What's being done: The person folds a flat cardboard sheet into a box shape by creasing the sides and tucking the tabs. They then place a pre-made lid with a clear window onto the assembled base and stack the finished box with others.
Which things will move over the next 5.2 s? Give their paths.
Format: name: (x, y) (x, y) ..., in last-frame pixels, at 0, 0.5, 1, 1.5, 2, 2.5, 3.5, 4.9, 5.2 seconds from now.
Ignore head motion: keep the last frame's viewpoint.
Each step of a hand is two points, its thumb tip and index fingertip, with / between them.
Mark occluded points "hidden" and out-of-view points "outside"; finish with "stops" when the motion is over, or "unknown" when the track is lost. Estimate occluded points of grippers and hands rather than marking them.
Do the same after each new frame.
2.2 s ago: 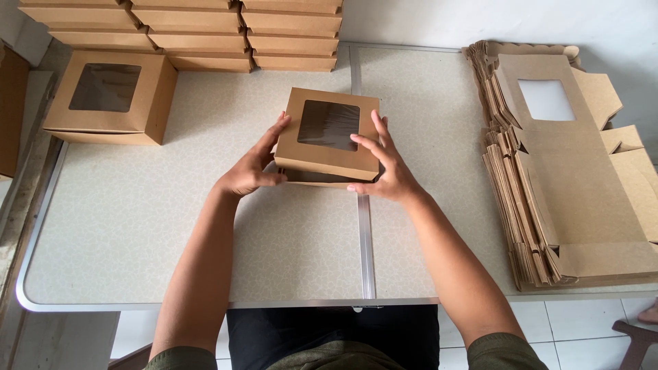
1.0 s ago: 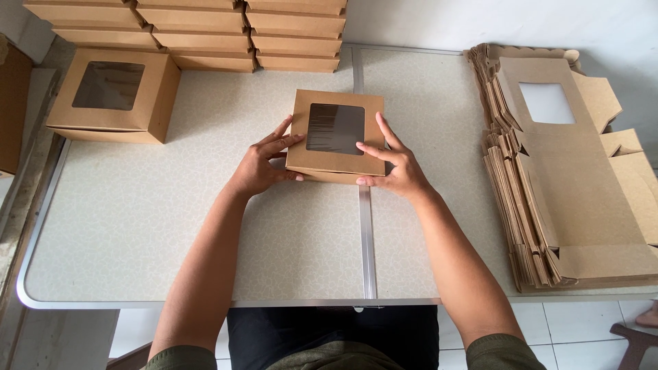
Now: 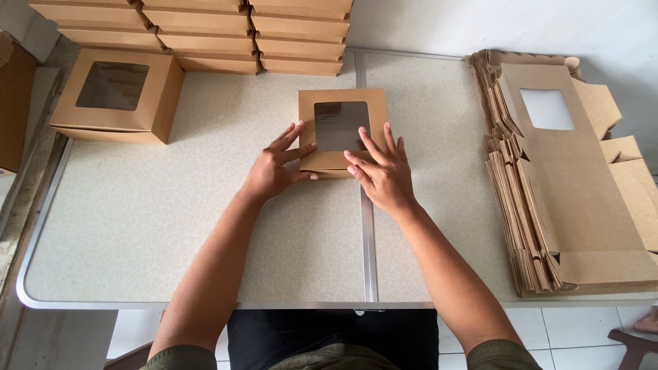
brown cardboard box with clear window: (342, 133) (345, 131) (340, 131) (342, 131) (341, 130) (343, 129) (342, 130) (351, 146) (353, 148)
left hand: (317, 177)/(316, 145) (323, 183)/(318, 147) (314, 160)/(305, 130) (319, 162)/(311, 136) (320, 170)/(312, 142) (323, 185)/(317, 148) (309, 173)/(315, 153) (313, 178)/(307, 131) (294, 180)/(280, 117)
right hand: (351, 168)/(345, 155) (369, 155)/(379, 126) (393, 148)/(396, 135) (394, 144)/(396, 141) (394, 146)/(396, 142) (391, 150)/(393, 141) (367, 164)/(385, 122) (380, 166)/(391, 133) (410, 176)/(435, 125)

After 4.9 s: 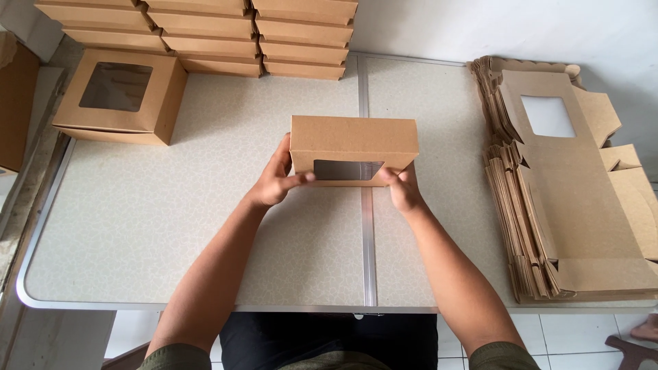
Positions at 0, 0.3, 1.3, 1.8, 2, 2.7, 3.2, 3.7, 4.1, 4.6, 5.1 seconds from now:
brown cardboard box with clear window: (353, 150) (355, 153) (353, 159) (339, 156) (346, 166) (341, 154) (312, 139) (200, 128) (83, 113) (91, 96) (84, 82)
left hand: (315, 181)/(309, 135) (296, 183)/(283, 121) (347, 218)/(334, 204) (342, 209)/(321, 190) (323, 216)/(302, 192) (281, 183)/(285, 137) (258, 127)/(276, 131) (245, 136)/(273, 153) (306, 148)/(304, 172) (304, 156)/(298, 177) (300, 158)/(289, 180)
right hand: (381, 170)/(392, 137) (411, 182)/(437, 131) (350, 212)/(341, 177) (390, 163)/(394, 132) (404, 175)/(418, 122) (376, 174)/(389, 139) (356, 181)/(367, 138) (256, 171)/(276, 141) (138, 134)/(165, 92) (135, 142)/(112, 121) (128, 145)/(93, 105)

